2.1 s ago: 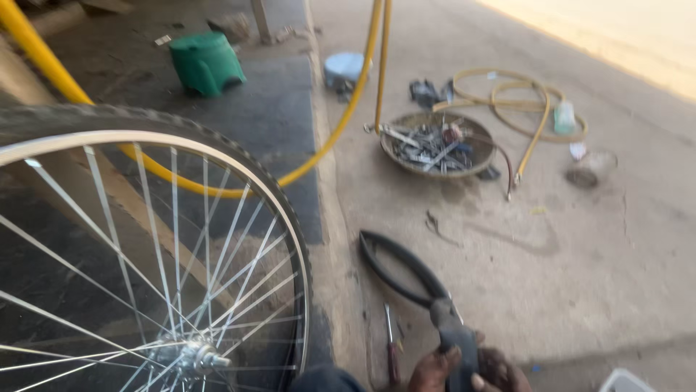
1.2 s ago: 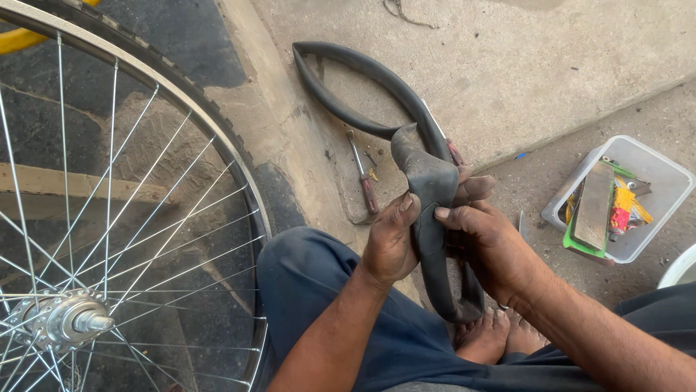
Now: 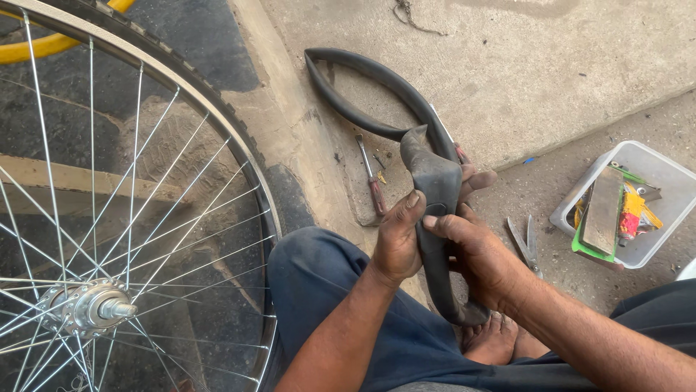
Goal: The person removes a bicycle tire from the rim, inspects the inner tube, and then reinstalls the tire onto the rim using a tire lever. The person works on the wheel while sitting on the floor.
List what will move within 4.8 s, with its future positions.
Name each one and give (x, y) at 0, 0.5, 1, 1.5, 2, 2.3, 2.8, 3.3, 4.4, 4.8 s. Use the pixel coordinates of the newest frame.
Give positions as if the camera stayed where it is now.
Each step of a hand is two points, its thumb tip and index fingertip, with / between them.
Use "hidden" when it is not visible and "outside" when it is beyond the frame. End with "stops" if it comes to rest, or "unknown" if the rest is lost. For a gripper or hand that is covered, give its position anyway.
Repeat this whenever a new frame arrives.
black rubber inner tube: (435, 187) (432, 189) (408, 190) (422, 188) (417, 186) (421, 185) (418, 186) (413, 186) (414, 188) (409, 176)
left hand: (415, 195)/(469, 170) (411, 189)/(461, 166) (376, 166)/(431, 141) (396, 179)/(450, 154) (384, 172)/(442, 147) (395, 178)/(450, 152) (387, 171)/(443, 145) (381, 165)/(432, 141) (389, 177)/(438, 153) (420, 194)/(431, 139)
right hand: (433, 222)/(437, 208) (427, 238)/(435, 212) (433, 239)/(423, 195) (431, 231)/(428, 207) (433, 218)/(429, 206) (434, 221)/(427, 208) (425, 234)/(427, 199) (435, 228)/(421, 195) (421, 239)/(423, 211) (435, 212)/(443, 169)

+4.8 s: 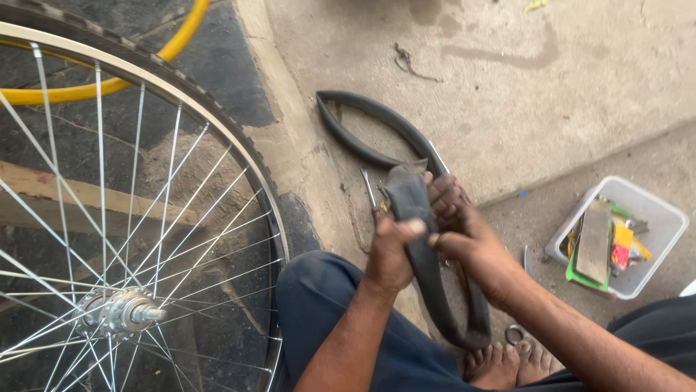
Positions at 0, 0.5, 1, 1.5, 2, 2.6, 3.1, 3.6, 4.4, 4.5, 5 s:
black rubber inner tube: (411, 207) (433, 202) (437, 202) (440, 203) (428, 204) (423, 205) (405, 207) (434, 206) (408, 218) stops
left hand: (421, 222)/(430, 174) (443, 238)/(455, 184) (449, 239)/(458, 187) (443, 246)/(459, 198) (430, 243)/(449, 183) (427, 240)/(443, 180) (400, 221)/(418, 164) (402, 220)/(451, 183) (395, 209)/(417, 166) (404, 212)/(426, 169) (387, 199)/(422, 169)
right hand: (435, 240)/(442, 202) (437, 229)/(474, 161) (444, 231)/(477, 167) (453, 228)/(469, 166) (447, 218)/(434, 199) (439, 239)/(428, 228) (435, 254)/(415, 218) (431, 234)/(420, 240) (421, 255)/(413, 235) (420, 253)/(414, 239) (427, 263)/(410, 238)

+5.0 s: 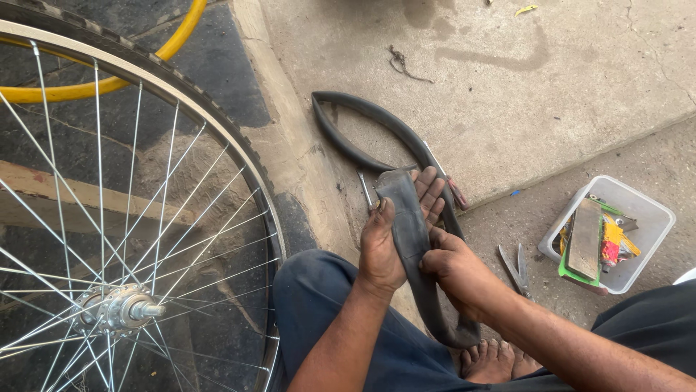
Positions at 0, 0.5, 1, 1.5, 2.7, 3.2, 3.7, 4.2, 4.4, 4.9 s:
black rubber inner tube: (406, 216) (411, 211) (420, 211) (404, 213) (405, 213) (424, 210) (407, 214) (402, 214) stops
left hand: (381, 199)/(415, 169) (392, 202)/(430, 175) (403, 208)/(436, 179) (373, 196)/(416, 167) (371, 195)/(419, 166) (404, 209)/(445, 182) (373, 197)/(420, 171) (365, 192)/(410, 166) stops
right hand: (421, 262)/(404, 238) (423, 256)/(411, 237) (418, 255)/(413, 240) (424, 252)/(410, 230) (424, 254)/(406, 227) (422, 248)/(412, 239) (416, 256)/(407, 234) (426, 251)/(404, 232) (425, 248)/(407, 233) (430, 255)/(409, 228)

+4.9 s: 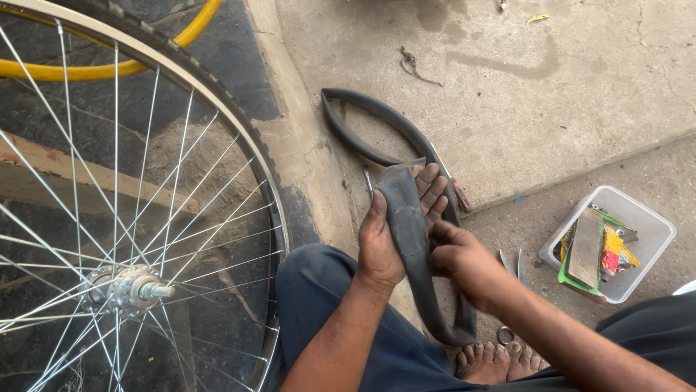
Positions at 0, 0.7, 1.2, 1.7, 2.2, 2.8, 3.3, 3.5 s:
black rubber inner tube: (405, 213) (430, 208) (432, 207) (432, 207) (403, 211) (399, 195) (391, 201) (397, 204)
left hand: (369, 190)/(418, 167) (403, 207)/(449, 180) (402, 208)/(450, 183) (399, 205)/(447, 181) (370, 190)/(417, 164) (408, 212)/(414, 162) (380, 191)/(411, 167) (350, 184)/(414, 161)
right hand: (431, 255)/(412, 228) (435, 225)/(439, 212) (431, 225)/(442, 212) (426, 230)/(444, 210) (402, 259)/(423, 226) (492, 204)/(514, 182) (493, 227)/(513, 198) (489, 227)/(509, 198)

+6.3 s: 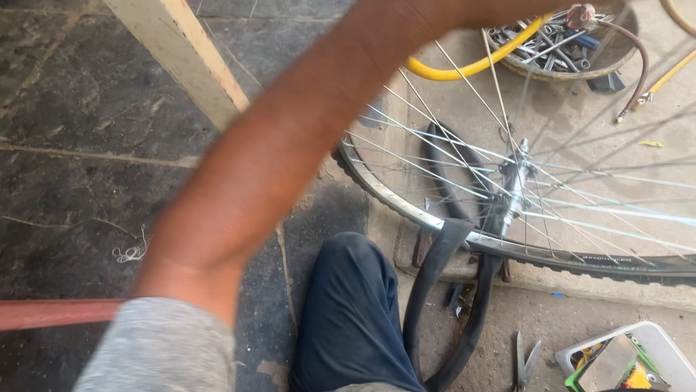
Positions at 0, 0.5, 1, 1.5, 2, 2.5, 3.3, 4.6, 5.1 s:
black rubber inner tube: (448, 242) (448, 242) (448, 242) (448, 242) (448, 242) (396, 217) (481, 269) (646, 224) (521, 242)
spoked bicycle wheel with tire: hidden hidden (602, 135) (573, 59) (501, 45) (469, 107) (629, 150) (668, 148) (671, 148)

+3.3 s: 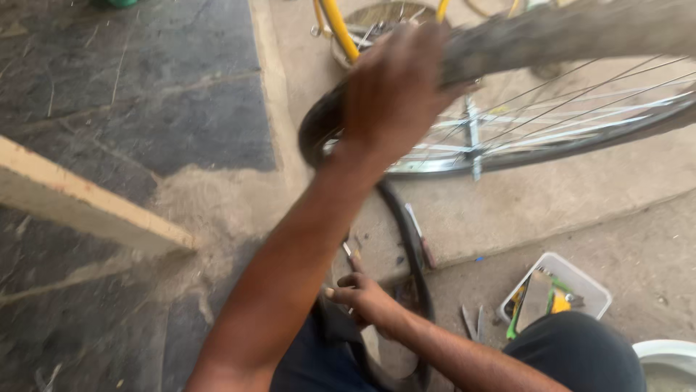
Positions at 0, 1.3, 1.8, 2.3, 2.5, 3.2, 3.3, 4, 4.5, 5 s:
black rubber inner tube: (411, 267) (492, 191) (435, 229) (441, 215) (432, 219) (460, 168) (489, 157) (470, 192) (470, 217) (456, 230)
spoked bicycle wheel with tire: (472, 131) (491, 123) (492, 122) (501, 131) (504, 134) (503, 113) (499, 95) (494, 143) (476, 152) (470, 167)
left hand: (473, 87)/(439, 40) (542, 45)/(506, 31) (541, 30)/outside (548, 53)/(518, 36) (548, 63)/(519, 41) (537, 36)/outside (535, 29)/outside (443, 136)/(435, 84) (534, 57)/(493, 2) (382, 145)/(351, 98)
right hand: (333, 298)/(339, 289) (535, 218)/(534, 189) (476, 177)/(469, 175) (379, 248)/(382, 241) (384, 221)/(376, 224) (505, 148)/(493, 134) (536, 105)/(554, 87) (577, 134)/(572, 134) (624, 122)/(617, 115) (568, 150)/(564, 146)

